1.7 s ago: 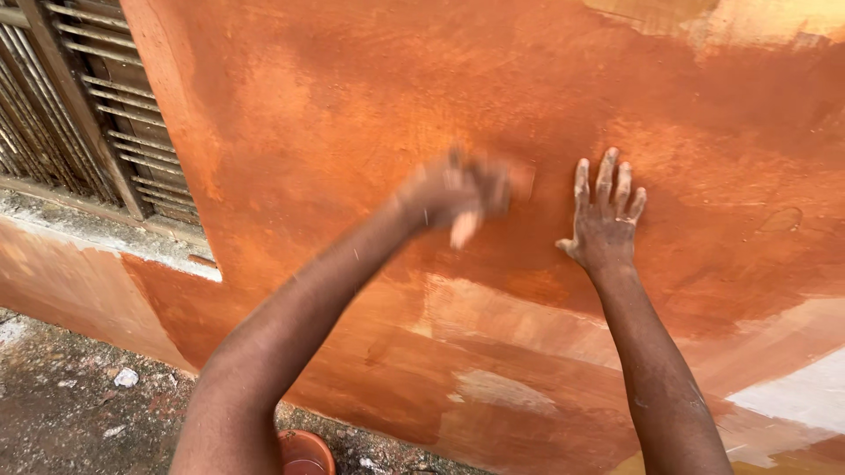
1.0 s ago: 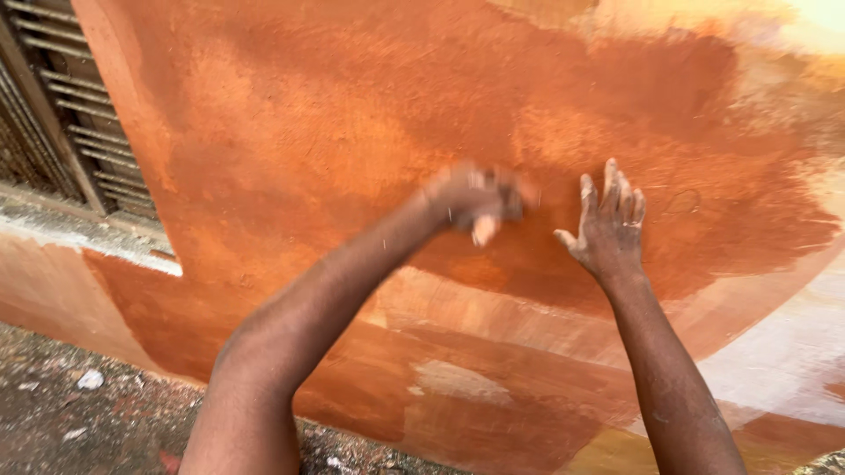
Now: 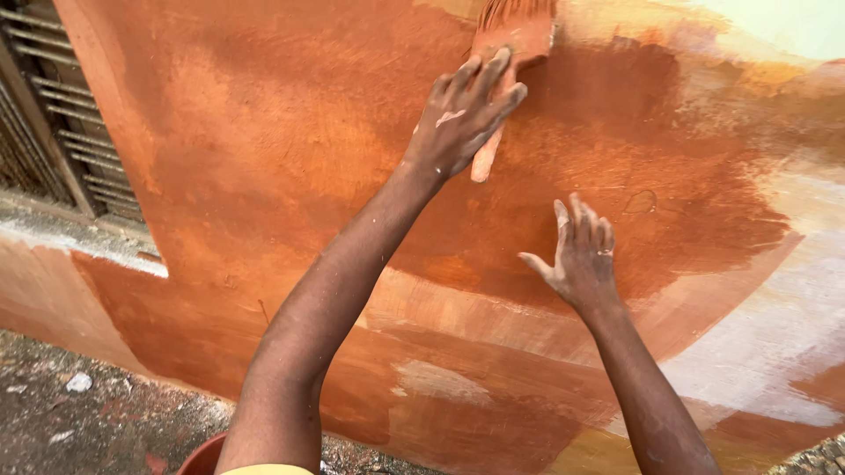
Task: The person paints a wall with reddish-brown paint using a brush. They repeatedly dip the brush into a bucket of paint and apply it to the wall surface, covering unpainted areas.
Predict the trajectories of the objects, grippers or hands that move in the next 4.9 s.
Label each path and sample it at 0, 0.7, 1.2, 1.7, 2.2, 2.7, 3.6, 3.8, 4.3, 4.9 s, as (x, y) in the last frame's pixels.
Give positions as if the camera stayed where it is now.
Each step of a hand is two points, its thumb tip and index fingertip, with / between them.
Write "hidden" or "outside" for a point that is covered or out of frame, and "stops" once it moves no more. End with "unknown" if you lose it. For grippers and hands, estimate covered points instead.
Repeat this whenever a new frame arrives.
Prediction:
wide paintbrush with orange handle: (506, 69) (595, 215) (541, 230) (509, 266) (523, 309) (433, 301) (384, 305) (392, 302) (410, 305) (480, 314)
left hand: (494, 113)/(519, 86) (516, 209)/(530, 177) (485, 204)/(495, 162) (446, 197)/(460, 164) (395, 257)/(413, 244) (416, 322)/(417, 311) (350, 295)/(348, 293) (347, 289)/(346, 286) (341, 283)/(339, 280) (369, 274)/(367, 270)
right hand: (521, 258)/(561, 201) (583, 249)/(603, 224) (532, 258)/(546, 243) (492, 296)/(508, 286) (525, 337)/(516, 329) (415, 339)/(440, 321) (367, 327)/(393, 307) (374, 316)/(393, 298) (394, 327)/(422, 302) (458, 315)/(490, 311)

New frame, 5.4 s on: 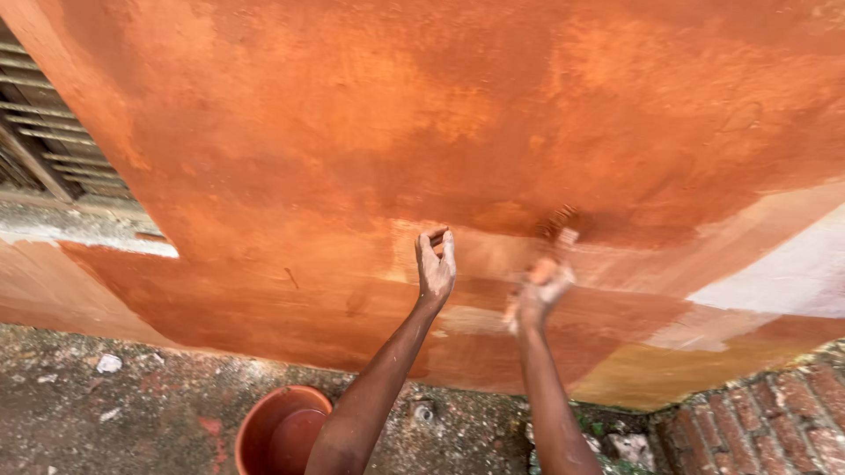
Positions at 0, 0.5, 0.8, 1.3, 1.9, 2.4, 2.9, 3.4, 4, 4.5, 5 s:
wide paintbrush with orange handle: (549, 261) (616, 277) (695, 281) (700, 278) (627, 271) (595, 270) (512, 274) (452, 265) (460, 273) (453, 263) (519, 253)
left hand: (449, 236)/(442, 230) (516, 251)/(507, 244) (557, 252)/(546, 244) (596, 257)/(585, 248) (578, 242)/(567, 234) (542, 236)/(534, 227) (478, 217)/(471, 208) (402, 216)/(397, 206) (406, 220)/(402, 207) (422, 200)/(417, 184) (445, 204)/(446, 180)
right hand: (533, 263)/(554, 252) (597, 296)/(626, 271) (675, 289)/(705, 276) (674, 291)/(703, 271) (615, 291)/(636, 259) (589, 294)/(607, 261) (508, 296)/(519, 263) (442, 287)/(451, 263) (454, 302)/(466, 271) (457, 282)/(471, 250) (515, 259)/(523, 244)

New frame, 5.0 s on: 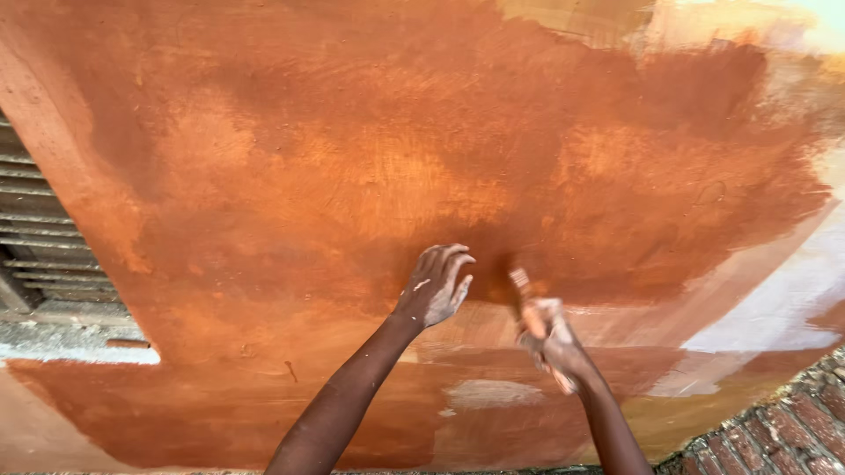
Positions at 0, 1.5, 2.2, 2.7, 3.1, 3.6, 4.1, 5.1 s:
wide paintbrush with orange handle: (531, 311) (724, 261) (666, 292) (676, 278) (817, 222) (818, 218) (771, 212) (547, 273)
left hand: (469, 275)/(468, 253) (606, 279)/(608, 261) (617, 251)/(622, 223) (623, 252)/(626, 229) (608, 250)/(610, 228) (580, 247)/(584, 220) (553, 242)/(567, 205) (475, 207)/(503, 175)
right hand: (530, 317)/(532, 302) (712, 272)/(720, 266) (678, 315)/(673, 280) (682, 303)/(684, 274) (803, 224)/(836, 213) (793, 228)/(820, 212) (762, 222)/(768, 207) (556, 264)/(550, 250)

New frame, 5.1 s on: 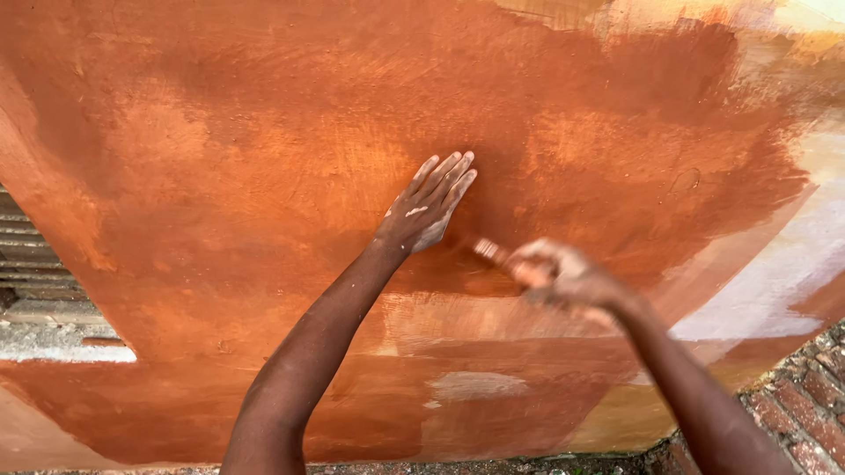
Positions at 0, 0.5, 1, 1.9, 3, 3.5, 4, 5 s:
wide paintbrush with orange handle: (518, 267) (493, 245) (507, 227) (425, 234) (318, 171) (346, 171) (445, 243) (405, 158)
left hand: (446, 201)/(472, 168) (386, 222)/(389, 175) (382, 230)/(378, 177) (424, 287)/(431, 249) (337, 230)/(346, 205) (353, 240)/(369, 197) (448, 268)/(456, 257) (411, 197)/(428, 169)
right hand: (525, 258)/(522, 244) (486, 271)/(502, 234) (484, 237)/(525, 211) (426, 258)/(439, 233) (475, 223)/(483, 211) (501, 249)/(509, 238) (496, 228)/(502, 214) (585, 196)/(591, 183)

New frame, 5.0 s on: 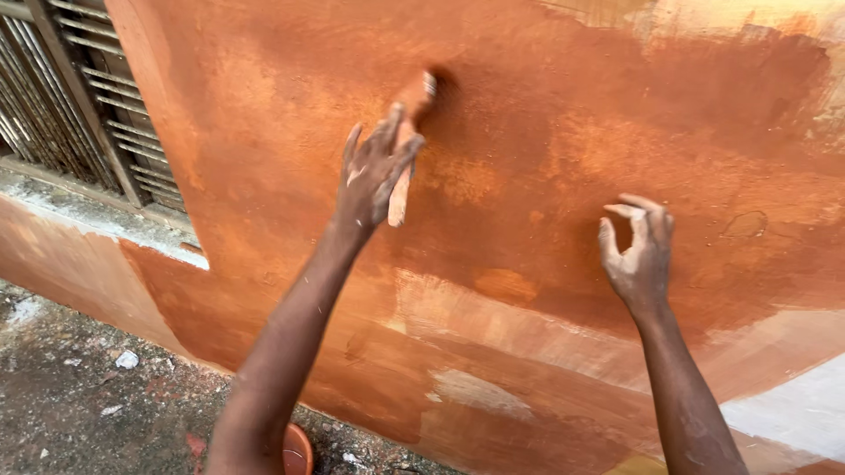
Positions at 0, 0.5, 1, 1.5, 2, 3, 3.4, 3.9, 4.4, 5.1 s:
wide paintbrush with orange handle: (408, 129) (528, 251) (530, 282) (540, 101) (541, 128) (581, 163) (575, 219) (526, 269) (583, 254) (505, 319)
left hand: (406, 168)/(428, 146) (523, 250)/(551, 243) (516, 277)/(538, 270) (520, 168)/(554, 147) (512, 134)/(555, 137) (556, 175)/(601, 159) (552, 255)/(579, 214) (508, 205)/(530, 168) (472, 205)/(490, 178) (462, 255)/(475, 232)
right hand: (604, 220)/(615, 208) (625, 198)/(661, 167) (620, 192)/(663, 159) (613, 199)/(660, 163) (606, 208)/(655, 167) (568, 239)/(582, 223) (579, 225)/(603, 218) (505, 286)/(543, 254) (552, 276)/(588, 251) (498, 336)/(526, 311)

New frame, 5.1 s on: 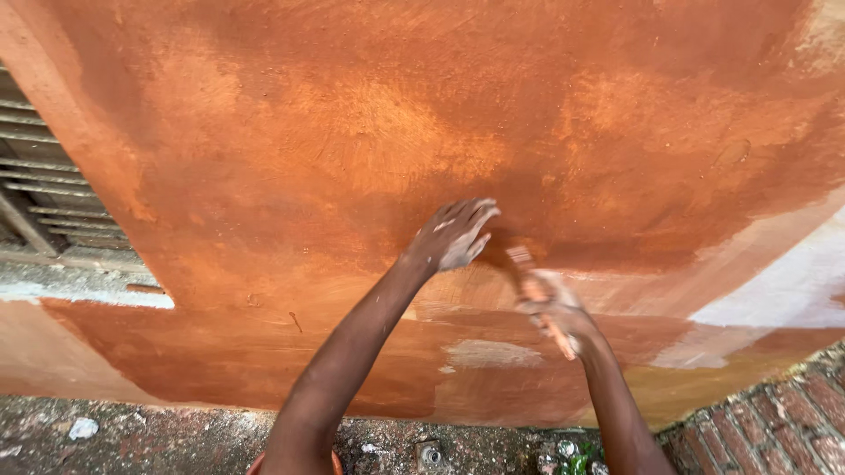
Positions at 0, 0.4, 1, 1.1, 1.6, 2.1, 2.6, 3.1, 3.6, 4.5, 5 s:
wide paintbrush with orange handle: (531, 284) (507, 291) (471, 289) (464, 290) (427, 281) (409, 264) (391, 264) (397, 129) (402, 282) (420, 159) (380, 204)
left hand: (486, 235)/(492, 208) (451, 280)/(447, 256) (476, 311)/(455, 295) (473, 314)/(458, 299) (434, 299)/(420, 289) (412, 260)/(405, 247) (401, 283)/(404, 283) (402, 148)/(416, 165) (411, 276)/(420, 289) (429, 166)/(431, 187) (375, 211)/(378, 221)
right hand: (531, 302)/(547, 271) (506, 311)/(524, 281) (472, 310)/(477, 289) (473, 315)/(479, 292) (438, 301)/(435, 285) (424, 257)/(423, 259) (438, 185)/(465, 149) (451, 206)/(469, 149) (457, 208)/(490, 135) (464, 204)/(485, 133) (443, 227)/(473, 163)

